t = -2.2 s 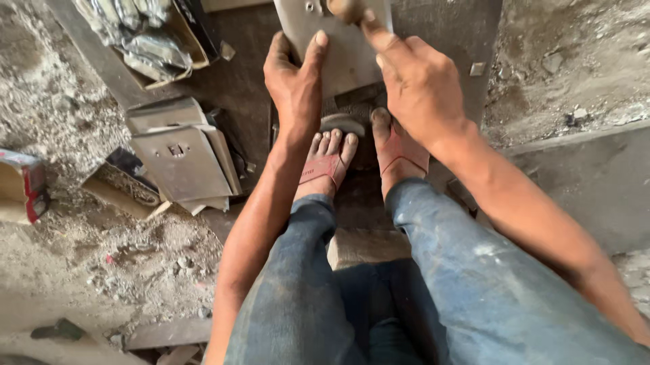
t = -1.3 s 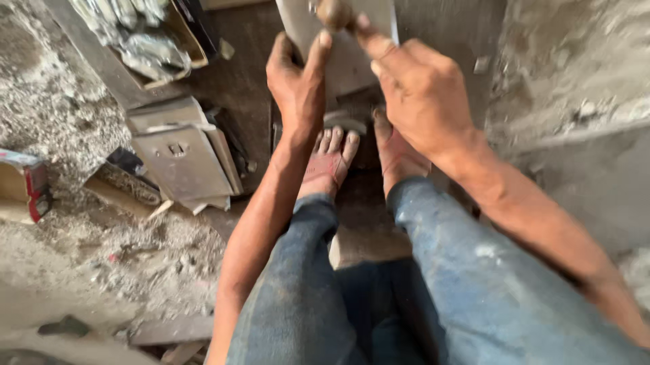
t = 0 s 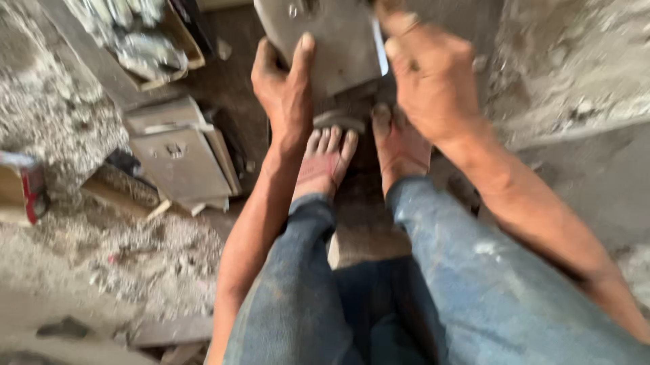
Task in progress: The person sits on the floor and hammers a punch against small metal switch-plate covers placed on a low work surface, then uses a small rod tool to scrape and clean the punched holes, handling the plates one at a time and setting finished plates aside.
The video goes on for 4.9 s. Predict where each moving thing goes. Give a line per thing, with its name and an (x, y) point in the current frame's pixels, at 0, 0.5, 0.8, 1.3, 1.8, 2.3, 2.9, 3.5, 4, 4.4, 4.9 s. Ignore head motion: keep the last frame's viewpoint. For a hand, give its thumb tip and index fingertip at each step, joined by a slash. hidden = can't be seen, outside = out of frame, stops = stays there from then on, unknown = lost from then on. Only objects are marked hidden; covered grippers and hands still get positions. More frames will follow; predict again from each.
metal switch plate: (327, 39) (325, 38) (347, 44) (348, 41) (345, 39) (345, 34) (301, 45) (307, 45) (308, 44) (310, 42) (245, 104)
wooden-handled hammer: (388, 10) (366, 8) (367, 35) (370, 15) (345, 11) (349, 17) (434, 59) (355, 30) (372, 46) (364, 87) (446, 71)
left hand: (308, 39)/(298, 41) (312, 39)/(303, 43) (330, 33)/(313, 31) (332, 29)/(316, 24) (332, 29)/(315, 26) (330, 32)/(316, 31) (307, 100)/(320, 70) (323, 100)/(327, 77) (308, 99)/(319, 74) (313, 101)/(321, 74) (230, 155)/(234, 145)
right hand: (390, 50)/(379, 9) (386, 55)/(378, 14) (375, 67)/(365, 36) (374, 51)/(365, 22) (367, 62)/(353, 19) (373, 63)/(362, 24) (432, 89)/(445, 55) (381, 70)/(368, 23) (389, 85)/(387, 44) (388, 116)/(376, 80) (444, 94)/(455, 60)

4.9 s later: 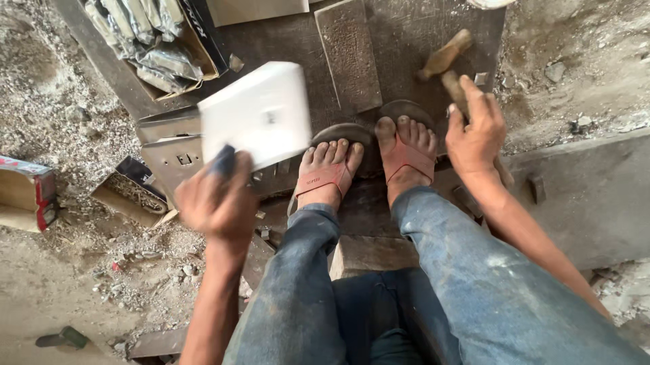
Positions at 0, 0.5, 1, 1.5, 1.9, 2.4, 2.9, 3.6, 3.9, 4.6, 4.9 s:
metal switch plate: (256, 117) (166, 165) stops
metal switch plate: (258, 10) (258, 10) outside (370, 96) (356, 88) (351, 58) stops
wooden-handled hammer: (454, 86) (460, 84) (460, 84) (460, 84) (460, 84) (460, 84) (460, 91) (420, 71) (430, 63) (482, 66) (482, 66)
thin pointed metal rod: (277, 168) (277, 168) (277, 168) (277, 168) (277, 168) (277, 168) (277, 168) (277, 168) (277, 168) (277, 168) (256, 134)
left hand: (240, 166)/(245, 156) (261, 133)/(247, 115) outside (302, 119)/(324, 110) (329, 125)/(326, 105) (322, 102)/(358, 61) (343, 61)/(303, 32) (344, 62)/(317, 57) (343, 63)/(317, 60) (280, 124)/(260, 123) (256, 114)/(248, 111)
right hand: (452, 108)/(463, 75) (435, 101)/(454, 66) (425, 104)/(439, 68) (411, 90)/(399, 65) (386, 84)/(383, 72) (448, 91)/(460, 70) (450, 121)/(460, 113) (415, 116)/(428, 126) (426, 110)/(435, 123) (408, 64)/(419, 59) (388, 49)/(390, 44)

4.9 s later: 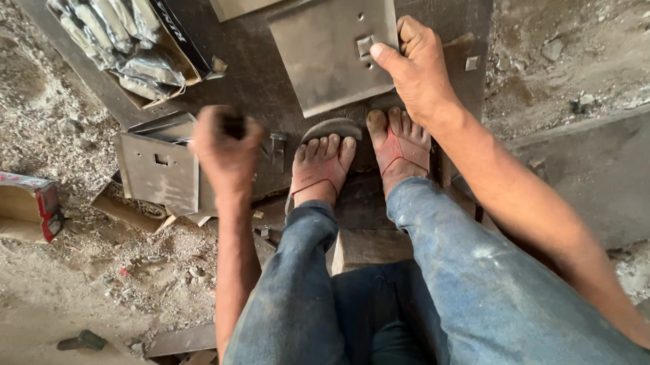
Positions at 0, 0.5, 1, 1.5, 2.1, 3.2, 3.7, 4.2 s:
metal switch plate: (334, 53) (333, 55) (334, 59) (332, 59) (329, 57) (325, 41) stops
wooden-handled hammer: (457, 59) (457, 59) (457, 59) (457, 59) (457, 59) (445, 88) (446, 92) (437, 95)
thick steel punch: hidden hidden (235, 162) (241, 161) (251, 138) (335, 66) (348, 62) (340, 50)
thin pointed metal rod: (244, 137) (235, 131) (265, 95) stops
left hand: (243, 117)/(234, 114) (238, 127)/(230, 121) (214, 136)/(208, 131) (251, 152)/(214, 135) (257, 148)/(241, 140) (347, 64)/(339, 47) (353, 66)/(351, 47) (348, 55)/(348, 37)
right hand: (367, 44)/(370, 39) (363, 50)/(368, 39) (365, 60)/(368, 50) (377, 88)/(377, 80) (383, 89)/(380, 81) (432, 112)/(440, 114) (438, 131)/(436, 120) (428, 124)/(437, 123)

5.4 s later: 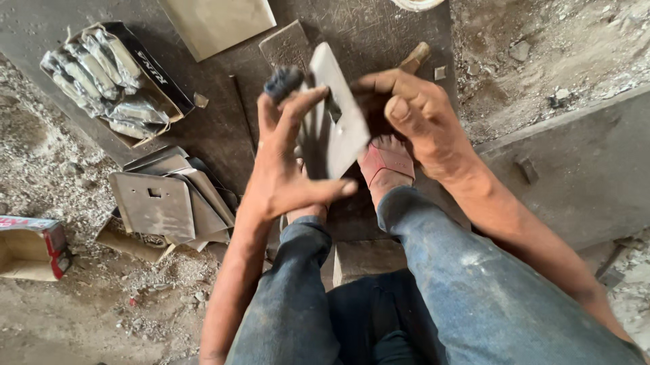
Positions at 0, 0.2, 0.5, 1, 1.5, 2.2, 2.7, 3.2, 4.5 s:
metal switch plate: (333, 114) (332, 133) (324, 146) (341, 138) (332, 140) (330, 101) stops
thin pointed metal rod: (244, 120) (244, 120) (244, 120) (244, 120) (244, 120) (244, 120) (237, 141) (266, 137) (333, 158)
small square metal cutout: hidden (345, 126) (345, 128) (354, 119) (398, 91) (448, 46) stops
left hand: (352, 186)/(320, 92) (335, 211)/(331, 112) (316, 218)/(333, 121) (363, 207)/(338, 112) (330, 200)/(327, 119) (274, 118)/(266, 121) (236, 129)/(222, 108) (273, 143)/(272, 123) (327, 161)/(332, 149)
right hand: (370, 113)/(358, 92) (352, 137)/(345, 93) (359, 127)/(358, 117) (362, 119)/(359, 113) (379, 97)/(377, 78) (356, 99)/(359, 99) (346, 104)/(344, 88) stops

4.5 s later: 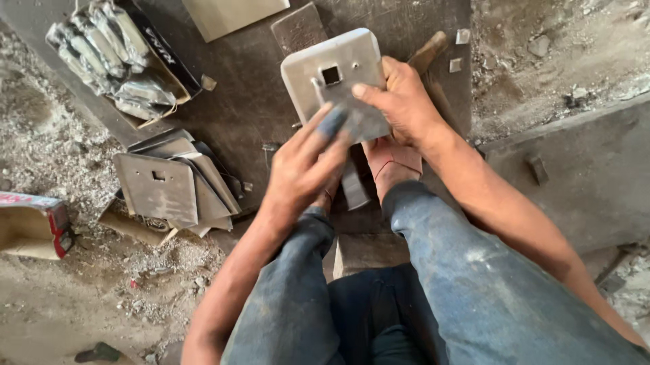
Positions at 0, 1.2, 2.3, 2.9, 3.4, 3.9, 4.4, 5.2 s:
metal switch plate: (335, 88) (343, 91) (334, 99) (339, 103) (325, 97) (338, 117) (333, 102) (322, 98)
thin pointed metal rod: (340, 142) hidden (208, 108) (332, 76) (397, 135) (369, 121) (336, 104) (451, 80)
left hand: (332, 150)/(338, 137) (331, 110)/(331, 101) (258, 91)/(259, 86) (306, 84)/(298, 82) (346, 132)/(350, 125) (396, 45)/(397, 30) (335, 102)/(335, 85) (393, 89)/(398, 72)
right hand: (356, 91)/(354, 76) (359, 93)/(361, 81) (351, 97)/(355, 86) (345, 102)/(354, 95) (343, 98)/(357, 96) (339, 95)/(349, 86) (342, 100)/(352, 94) (349, 69)/(348, 61)

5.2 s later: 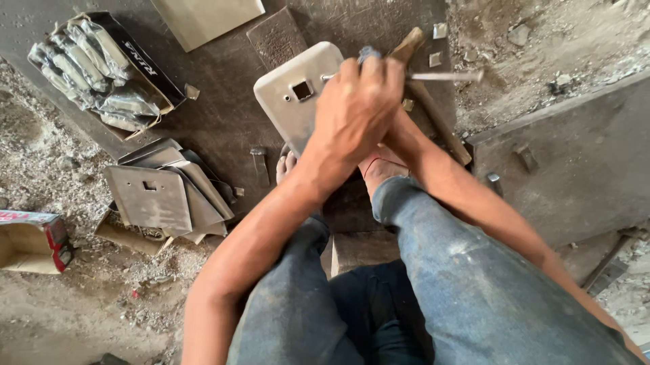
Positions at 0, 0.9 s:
thin pointed metal rod: (404, 76) (389, 93)
right hand: (327, 69)/(325, 62) (337, 91)/(339, 80)

